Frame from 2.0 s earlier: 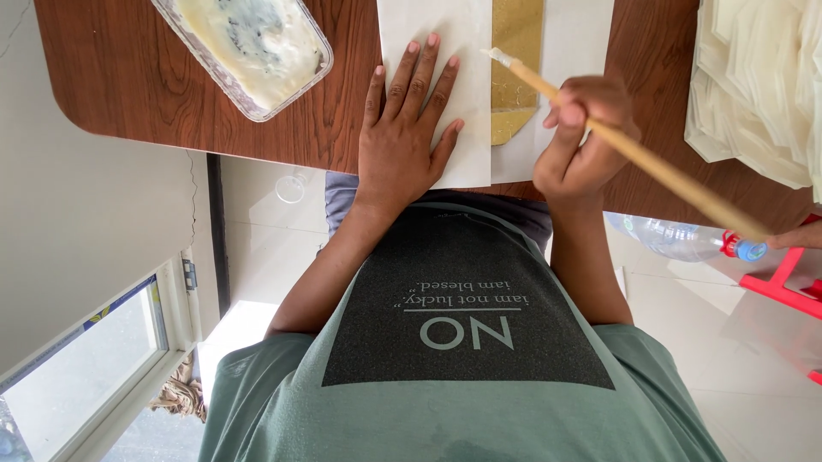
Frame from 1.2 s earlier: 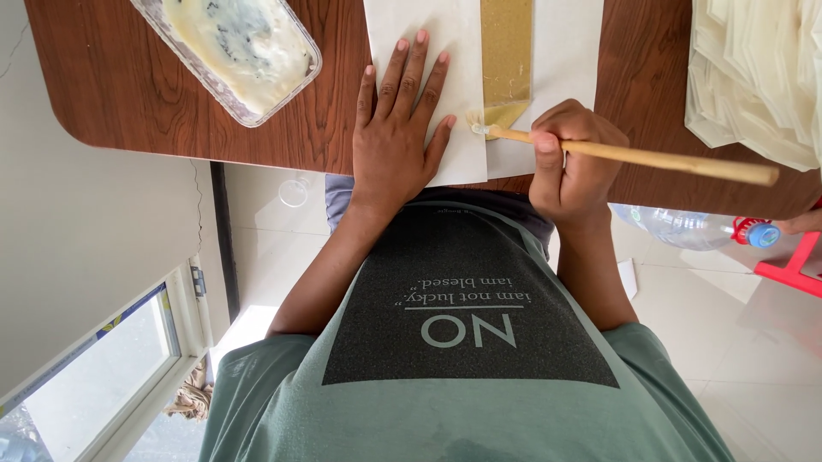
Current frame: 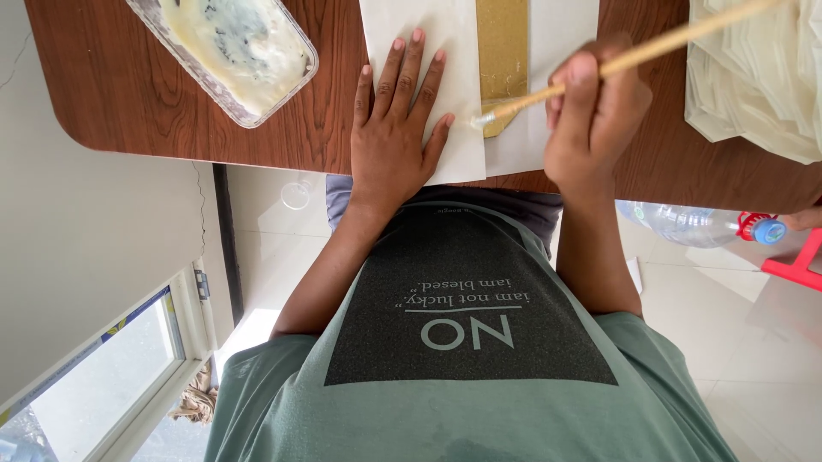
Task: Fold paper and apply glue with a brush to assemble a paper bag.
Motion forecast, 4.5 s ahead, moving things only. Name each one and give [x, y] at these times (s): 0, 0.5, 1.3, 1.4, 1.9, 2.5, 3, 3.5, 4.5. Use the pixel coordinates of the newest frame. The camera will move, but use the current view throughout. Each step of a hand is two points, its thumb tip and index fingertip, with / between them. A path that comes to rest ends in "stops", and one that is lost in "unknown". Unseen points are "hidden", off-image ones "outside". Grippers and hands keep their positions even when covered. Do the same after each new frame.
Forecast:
wooden glue brush: [623, 62] [603, 60] [611, 196] [594, 181] [611, 182] [598, 185] [660, 158] [603, 235] [608, 180]
right hand: [586, 60]/[559, 79] [552, 30]/[535, 29] [546, 160]/[540, 152] [532, 151]/[529, 144] [550, 151]/[541, 144] [537, 155]/[526, 148] [608, 143]/[604, 143] [536, 204]/[535, 194] [528, 159]/[529, 159]

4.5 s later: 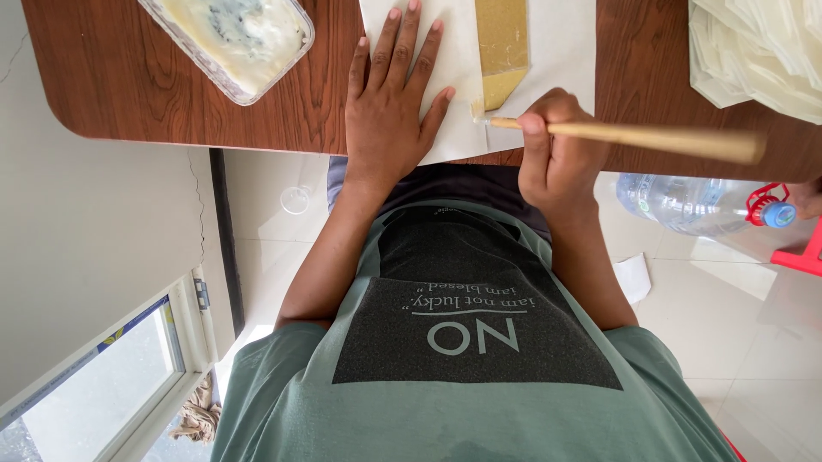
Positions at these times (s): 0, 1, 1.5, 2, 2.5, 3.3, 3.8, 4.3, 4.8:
wooden glue brush: [616, 135] [632, 169] [663, 171] [522, 36] outside outside outside [622, 58] [657, 173]
left hand: [454, 84]/[438, 21] [454, 88]/[437, 25] [448, 80]/[427, 15] [281, 91]/[219, 53] [297, 46]/outside [301, 45]/outside [279, 38]/outside [428, 97]/[441, 59] [460, 108]/[461, 52]
right hand: [531, 118]/[532, 123] [583, 143]/[564, 137] [616, 154]/[593, 156] [491, 43]/[483, 44] outside outside outside [634, 70]/[611, 75] [568, 161]/[559, 157]

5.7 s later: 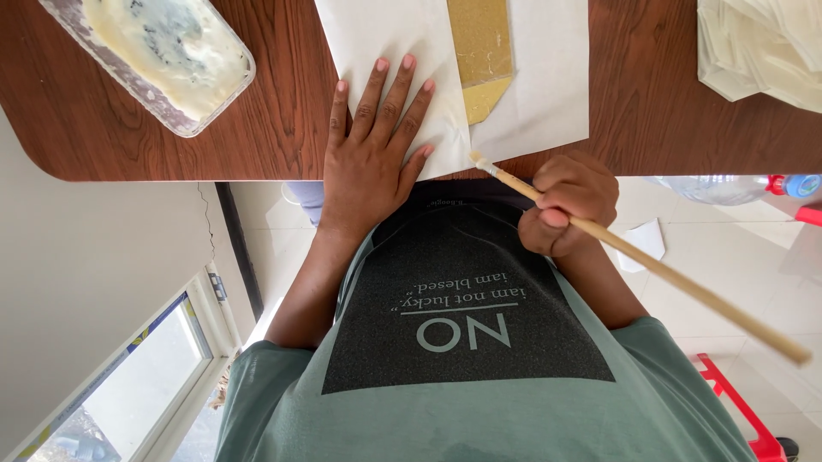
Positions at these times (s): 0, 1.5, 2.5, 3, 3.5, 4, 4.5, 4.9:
wooden glue brush: [638, 257] [526, 208] [109, 10] outside stops
white paper sheet (bag): [462, 74] [462, 74] [462, 74] [462, 74] [449, 42] [439, 29] [445, 34] [420, 47]
yellow cardboard template: [480, 45] [480, 45] [480, 45] [480, 45] outside outside outside outside
left hand: [434, 141]/[432, 81] [425, 191]/[413, 153] outside [256, 158]/[257, 147] [361, 173]/[390, 162] [391, 64]/[397, 2] [412, 64]/outside [425, 94]/outside
right hand: [555, 211]/[542, 203] [463, 196]/[456, 174] [260, 89]/[262, 75] [331, 70]/[337, 41] [540, 59]/[585, 17] [502, 42]/outside outside outside

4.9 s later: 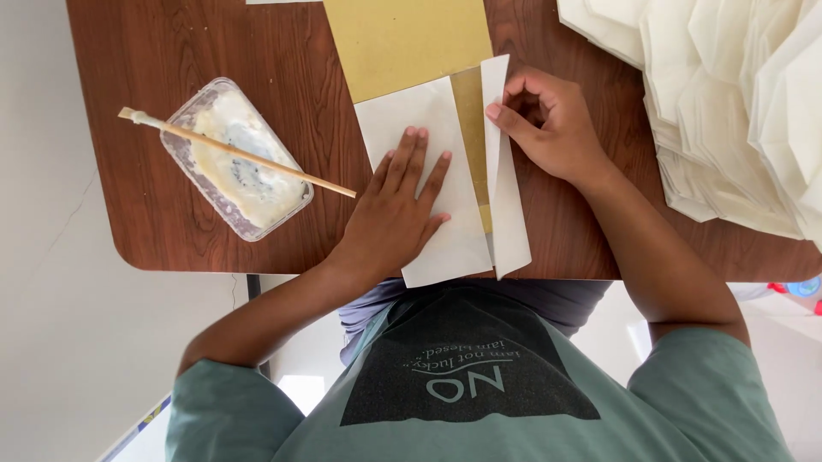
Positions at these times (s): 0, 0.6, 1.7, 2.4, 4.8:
left hand: [451, 215]/[451, 153] [417, 156]/[417, 93] stops
right hand: [489, 105]/[502, 111] [465, 110]/[484, 117] [450, 110]/[460, 116] [442, 112]/[454, 117] [468, 261]/[465, 199]

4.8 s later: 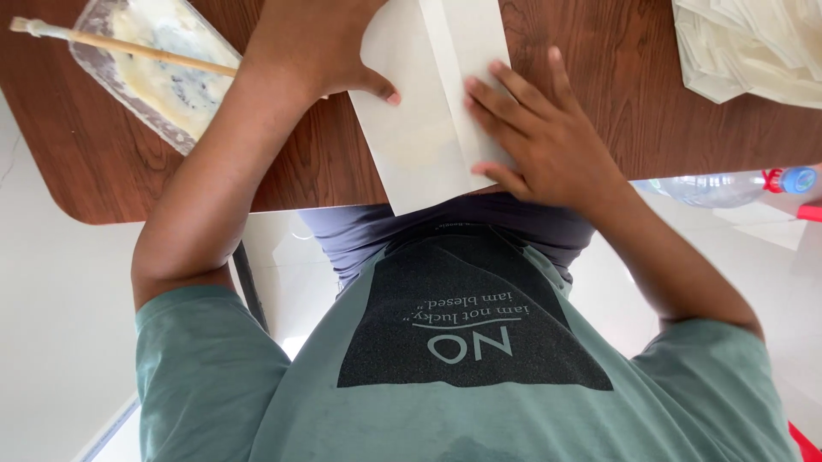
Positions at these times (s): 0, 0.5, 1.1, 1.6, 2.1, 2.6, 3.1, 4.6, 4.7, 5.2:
white paper sheet (bag): [430, 90] [431, 93] [444, 106] [426, 111] [420, 78] [415, 66] [417, 78] [418, 71] stops
right hand: [470, 170]/[460, 97] [454, 157]/[439, 64] [527, 151]/[514, 136] [531, 118]/[520, 107] [539, 101]/[524, 98] [536, 90]/[520, 91] [502, 117]/[500, 101] [433, 92]/[449, 99] [433, 87]/[447, 100] [438, 71]/[453, 86]

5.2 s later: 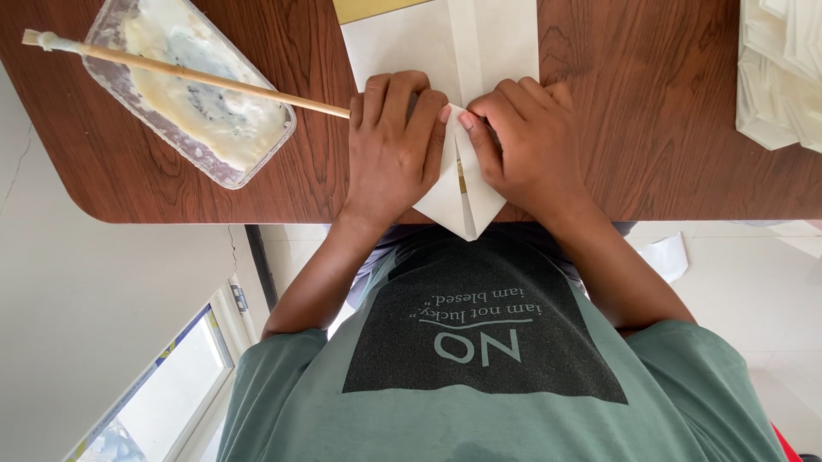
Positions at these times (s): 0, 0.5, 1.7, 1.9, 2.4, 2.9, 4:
white paper sheet (bag): [447, 105] [448, 108] [460, 118] [467, 123] stops
left hand: [442, 107]/[436, 111] [452, 108]/[442, 117] [464, 143]/[437, 137] [447, 163]/[424, 165] [432, 165]/[428, 164] [441, 156]/[428, 163] [427, 177]/[434, 178]
right hand: [467, 108]/[481, 122] [462, 111]/[469, 116] [500, 145]/[522, 131] [505, 148]/[521, 141] [498, 150]/[505, 149] [512, 139]/[501, 146] [491, 181]/[479, 190]

